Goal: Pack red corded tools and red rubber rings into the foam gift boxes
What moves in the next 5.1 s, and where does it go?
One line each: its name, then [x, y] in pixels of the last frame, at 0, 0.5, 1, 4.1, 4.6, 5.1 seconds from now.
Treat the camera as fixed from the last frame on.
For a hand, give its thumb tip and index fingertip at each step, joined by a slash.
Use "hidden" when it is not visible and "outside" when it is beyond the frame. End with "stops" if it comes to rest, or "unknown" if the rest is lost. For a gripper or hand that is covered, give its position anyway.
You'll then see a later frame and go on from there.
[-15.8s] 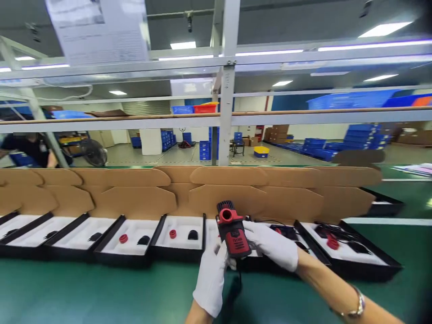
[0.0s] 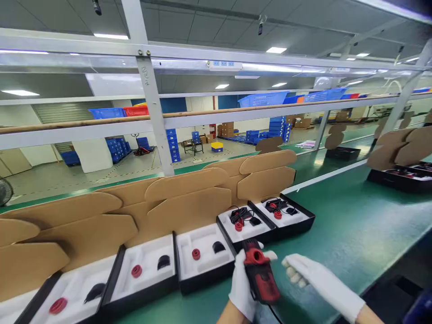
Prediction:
red and black corded tool: [260, 273] [207, 260] [200, 240] [201, 232] hidden hidden
red and black corded tool: hidden hidden hidden [183, 255] [187, 264] [132, 250]
black foam-lined gift box: [242, 221] [242, 221] [242, 221] hidden [210, 191] [210, 191]
left hand: [249, 248]/[265, 251] [203, 282]/[229, 306] [208, 290]/[217, 286] [181, 252]/[199, 250] unknown

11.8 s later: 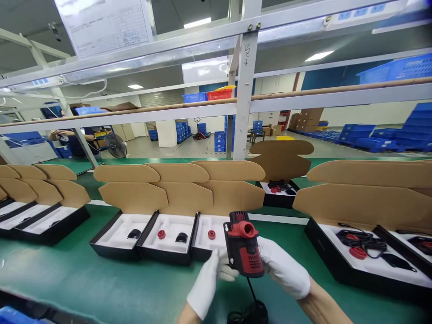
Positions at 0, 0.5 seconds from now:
red and black corded tool: [244, 246] [228, 226]
left hand: [218, 250]/[237, 256] [234, 293]/[237, 287]
right hand: [250, 244]/[231, 239] [230, 215]/[233, 218]

